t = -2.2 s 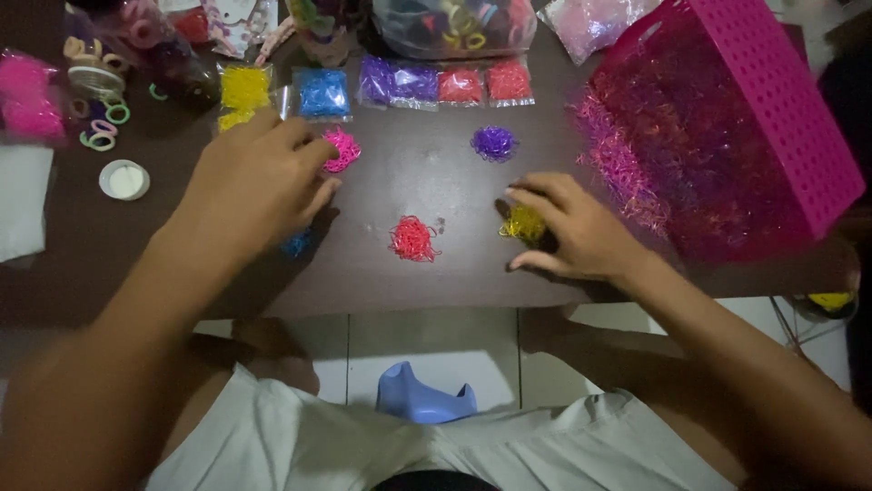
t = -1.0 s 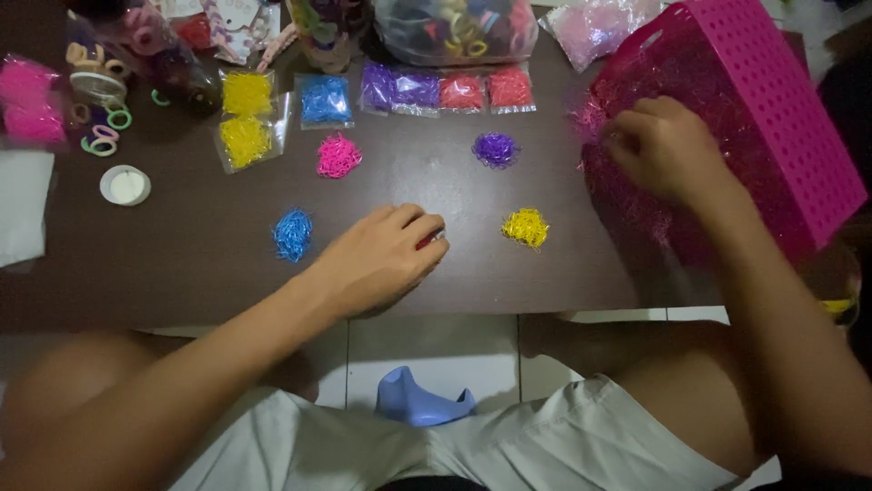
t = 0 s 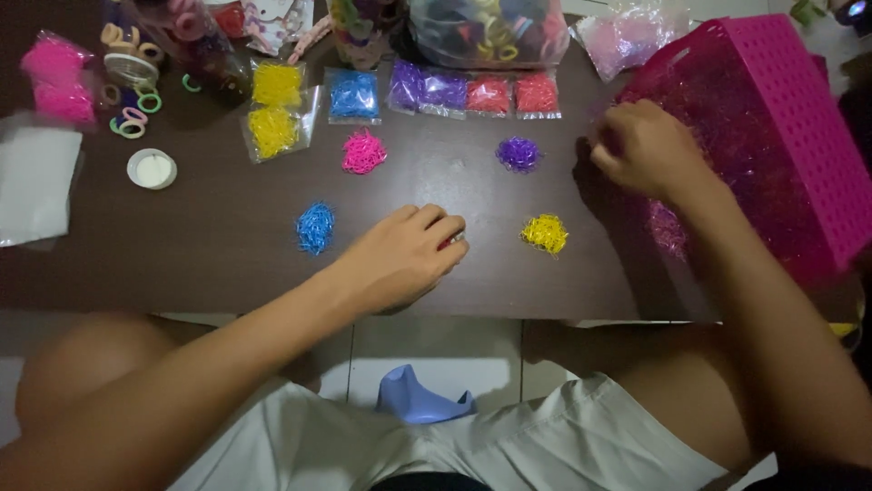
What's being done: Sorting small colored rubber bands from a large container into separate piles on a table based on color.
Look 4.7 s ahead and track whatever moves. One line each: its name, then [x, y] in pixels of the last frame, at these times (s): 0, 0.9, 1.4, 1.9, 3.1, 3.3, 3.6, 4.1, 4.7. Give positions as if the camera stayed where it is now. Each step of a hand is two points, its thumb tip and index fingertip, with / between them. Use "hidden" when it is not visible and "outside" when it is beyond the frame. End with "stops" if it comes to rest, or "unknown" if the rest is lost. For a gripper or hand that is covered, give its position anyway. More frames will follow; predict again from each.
left hand: [453, 259]/[458, 246] [487, 253]/[478, 233] [472, 237]/[474, 249] [473, 244]/[472, 237] [455, 256]/[448, 213] [474, 277]/[468, 225] [467, 255]/[462, 246] [467, 260]/[474, 255] [465, 263]/[477, 244]
right hand: [595, 152]/[613, 138] [496, 227]/[494, 221] [478, 245]/[475, 243] [487, 243]/[486, 233] [598, 151]/[587, 125] [600, 150]/[594, 126] [643, 119]/[629, 108] [675, 126]/[655, 114] [662, 156]/[648, 143]

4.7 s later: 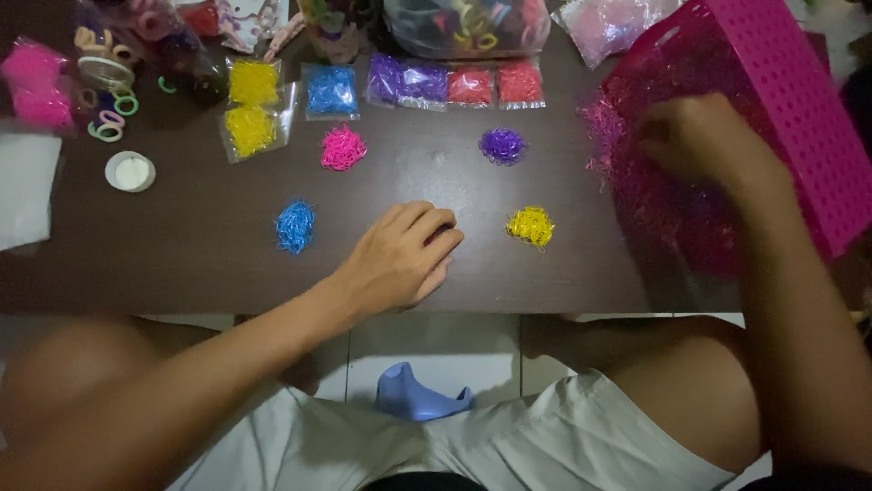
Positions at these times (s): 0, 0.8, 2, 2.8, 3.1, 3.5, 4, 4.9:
right hand: [649, 142]/[635, 130] [648, 124]/[631, 114] [598, 147]/[589, 137] [591, 140]/[587, 123] [587, 138]/[586, 123] [601, 135]/[599, 132] [600, 135]/[601, 131] [592, 144]/[593, 130]

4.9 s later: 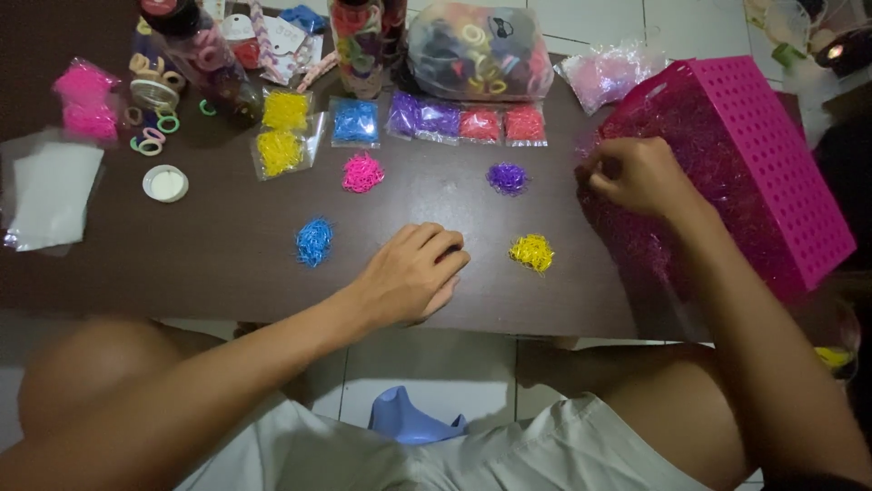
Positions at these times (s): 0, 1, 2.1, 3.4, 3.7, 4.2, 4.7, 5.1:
small blue rubber band: hidden hidden [466, 245] [454, 254] [450, 255] hidden hidden hidden
left hand: [457, 277]/[464, 258] [459, 277]/[464, 260] [468, 254]/[464, 238] [450, 263]/[459, 225] [435, 251]/[452, 218] [304, 223]/[317, 206] [318, 260]/[338, 205] [313, 281]/[331, 214]
right hand: [590, 180]/[591, 168] [604, 160]/[595, 147] [475, 252]/[469, 246] [462, 256]/[460, 251] [465, 252]/[460, 244] [472, 242]/[469, 239] [491, 231]/[488, 225] [512, 223]/[507, 216]

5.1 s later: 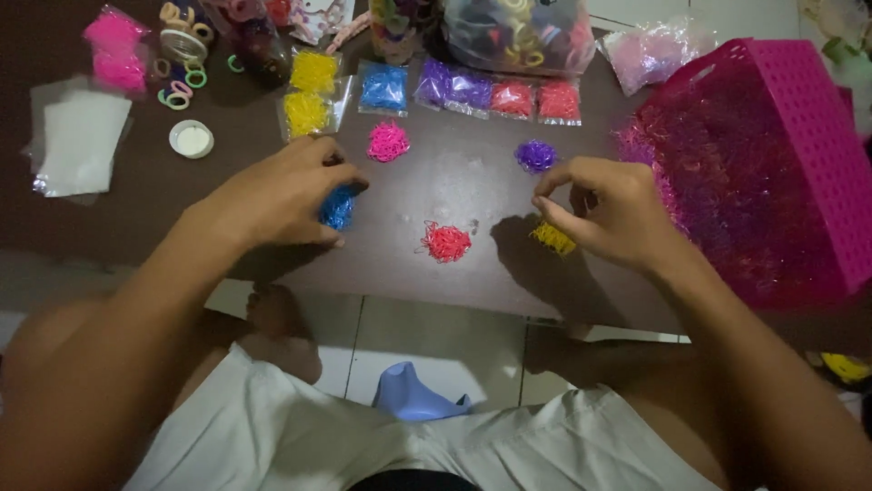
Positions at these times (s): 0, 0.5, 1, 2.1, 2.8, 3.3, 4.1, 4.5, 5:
left hand: [333, 247]/[354, 181] [348, 253]/[362, 210] [372, 238]/[387, 198] [469, 210]/[457, 177] [478, 213]/[467, 181] [506, 266]/[505, 257] [359, 128]/[357, 138] [432, 183]/[420, 164] [458, 244]/[426, 223]
right hand: [540, 200]/[536, 192] [561, 177]/[561, 166] [681, 98]/[679, 93] [613, 206]/[633, 196] [637, 194]/[640, 194] [508, 251]/[506, 248] [595, 224]/[594, 218] [641, 222]/[648, 213] [617, 178]/[622, 172]

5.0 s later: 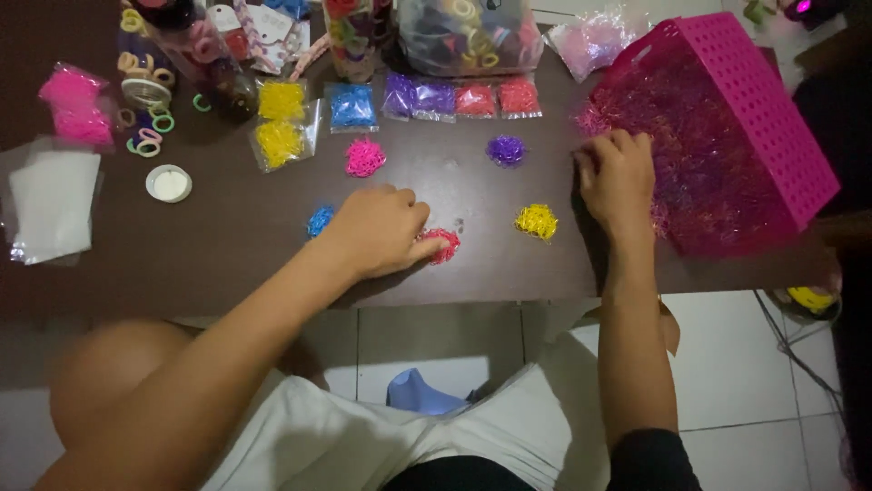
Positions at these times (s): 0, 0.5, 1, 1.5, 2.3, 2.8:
left hand: [445, 241]/[411, 226] [449, 253]/[415, 222] [449, 252]/[415, 223] [449, 250]/[415, 223] [448, 236]/[412, 222] [443, 218]/[430, 203]
right hand: [580, 157]/[584, 151] [620, 153]/[618, 141] [588, 134]/[597, 125] [597, 131]/[603, 129] [539, 139]/[533, 131] [644, 153]/[630, 124]

